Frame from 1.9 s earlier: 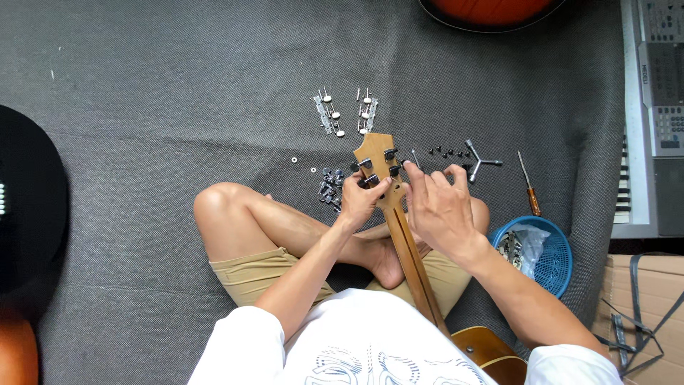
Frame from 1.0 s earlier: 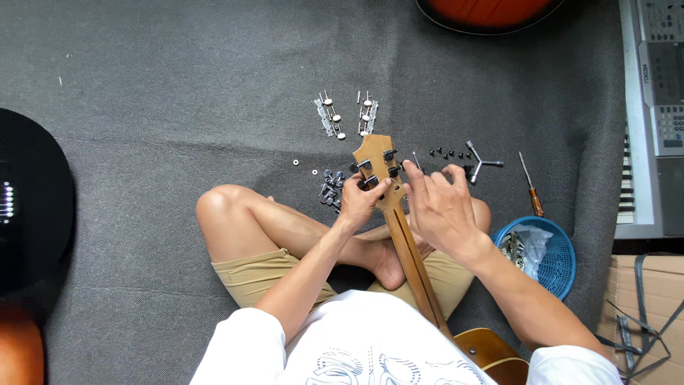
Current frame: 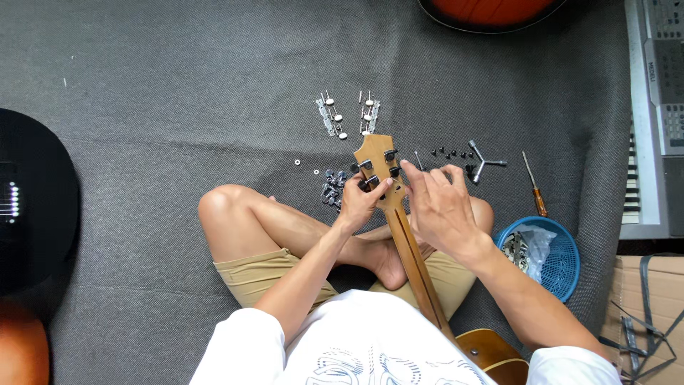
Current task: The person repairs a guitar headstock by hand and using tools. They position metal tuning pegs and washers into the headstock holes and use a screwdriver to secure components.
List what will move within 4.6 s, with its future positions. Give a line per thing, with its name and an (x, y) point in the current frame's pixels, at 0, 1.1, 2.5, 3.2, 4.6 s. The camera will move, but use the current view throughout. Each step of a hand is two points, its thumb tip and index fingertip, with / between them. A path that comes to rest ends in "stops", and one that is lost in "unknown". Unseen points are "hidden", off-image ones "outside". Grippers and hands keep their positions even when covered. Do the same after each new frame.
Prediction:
wooden acoustic guitar: (413, 262) (414, 262) (414, 262) (415, 261) (426, 267)
left hand: (397, 177)/(385, 181) (395, 179)/(385, 180) (396, 177)/(385, 180) (381, 189)/(343, 167) (395, 180)/(392, 180)

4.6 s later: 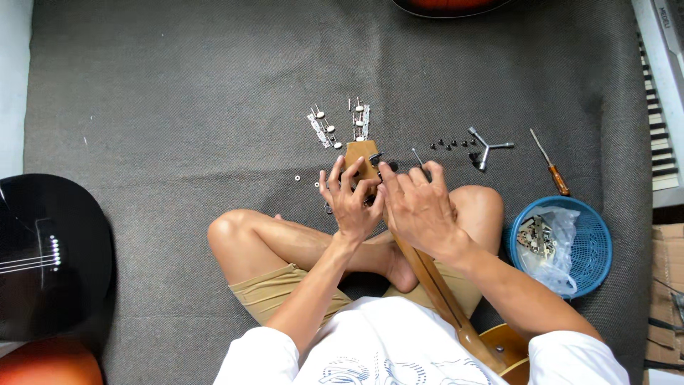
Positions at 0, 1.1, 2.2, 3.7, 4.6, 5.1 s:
wooden acoustic guitar: (423, 267) (419, 269) (415, 267) (414, 265) (414, 267) (409, 262)

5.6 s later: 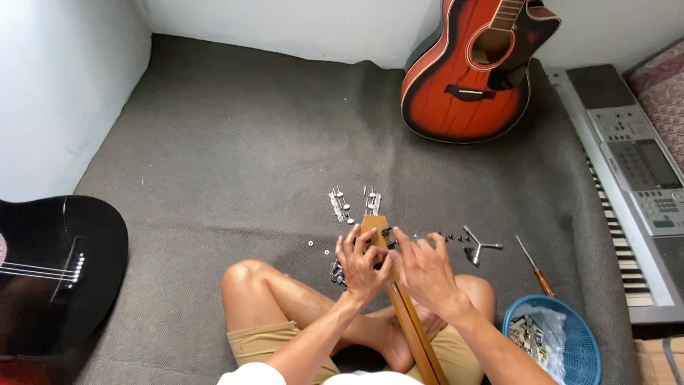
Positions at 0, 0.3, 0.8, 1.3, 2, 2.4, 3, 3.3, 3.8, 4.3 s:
wooden acoustic guitar: (410, 326) (412, 330) (414, 333) (414, 330) (421, 332) (424, 328) (432, 336) stops
small red-handled screwdriver: hidden hidden hidden (414, 241) (415, 240) (422, 241) (433, 262) (429, 273) (434, 274) (484, 248)
black tuning peg: (391, 245) (391, 245) (391, 245) (391, 245) (395, 247) (398, 247) (402, 259) (397, 270) (405, 270) (463, 242)
left hand: (390, 254)/(385, 257) (390, 256)/(385, 258) (390, 256)/(385, 257) (390, 254)/(385, 257) (393, 255)/(388, 257) (398, 255)/(390, 253) (391, 267)/(387, 256) (387, 275)/(384, 265) (395, 274)/(392, 265) (356, 260)/(358, 262)
right hand: (396, 253)/(394, 231) (403, 258)/(393, 233) (394, 255)/(393, 233) (426, 246)/(418, 237) (400, 241)/(400, 248) (404, 240)/(402, 249) (412, 259)/(403, 261) (408, 273)/(402, 274) (412, 279)/(405, 278) (469, 252)/(467, 252)

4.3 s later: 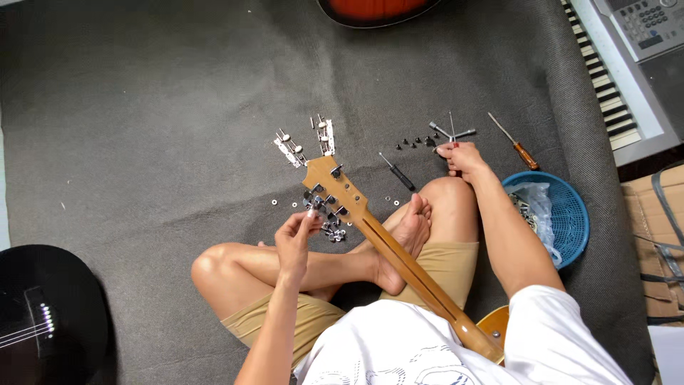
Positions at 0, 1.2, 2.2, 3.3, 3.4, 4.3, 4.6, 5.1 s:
wooden acoustic guitar: (410, 271) (395, 271) (384, 269) (381, 275) stops
small red-handled screwdriver: (453, 139) (354, 184) (334, 190) (323, 190) (323, 189) (331, 184) (329, 188) (343, 185)
left hand: (312, 213)/(316, 213) (334, 188)/(307, 170) (335, 188)/(322, 184) stops
right hand: (438, 150)/(436, 149) (356, 184)/(356, 183) (341, 192)/(347, 193) (322, 186)/(339, 183) (324, 188)/(342, 184) (324, 193)/(344, 192) (327, 190)/(340, 187) (346, 185)/(344, 185)

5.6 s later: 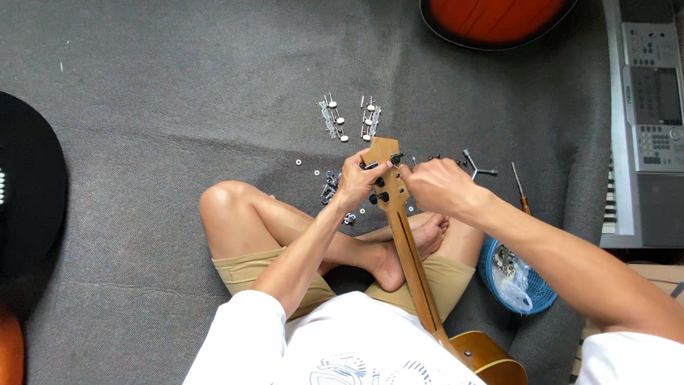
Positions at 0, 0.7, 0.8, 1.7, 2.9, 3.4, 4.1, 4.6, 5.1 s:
wooden acoustic guitar: (410, 262) (410, 261) (412, 261) (409, 261) (415, 261) (416, 261) (422, 261) (434, 262) (436, 264)
small red-handled screwdriver: (398, 167) hidden hidden (405, 167) (415, 169) (428, 165) (422, 170) (435, 171) (440, 176)
left hand: (393, 164)/(384, 159) (393, 165)/(383, 159) (392, 166)/(383, 158) (394, 165)/(384, 157) (395, 164)/(382, 158) (394, 165)/(382, 161) (397, 165)/(392, 163) (409, 170)/(420, 162) (411, 167)/(414, 168)
right hand: (423, 182)/(403, 166) (414, 164)/(405, 166) (409, 163)/(399, 167) (414, 151)/(414, 147) (415, 174)/(414, 158) (430, 165)/(437, 161) (420, 177)/(429, 174) (433, 174)/(438, 169) (430, 160)/(431, 163)

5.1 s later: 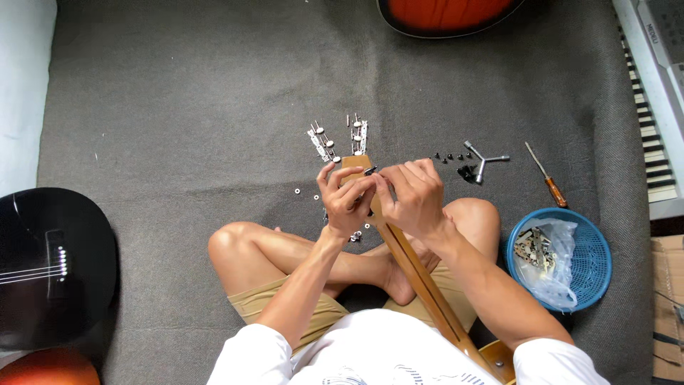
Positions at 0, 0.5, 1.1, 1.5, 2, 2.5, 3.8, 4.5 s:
left hand: (375, 182)/(376, 183) (373, 179)/(368, 186) (366, 183)/(360, 181) stops
right hand: (375, 176)/(380, 178) (367, 176)/(369, 170) (370, 180)/(365, 164) (371, 186)/(359, 170) (373, 182)/(368, 167) (371, 182)/(366, 169) (371, 184)/(366, 170) (376, 182)/(366, 164)

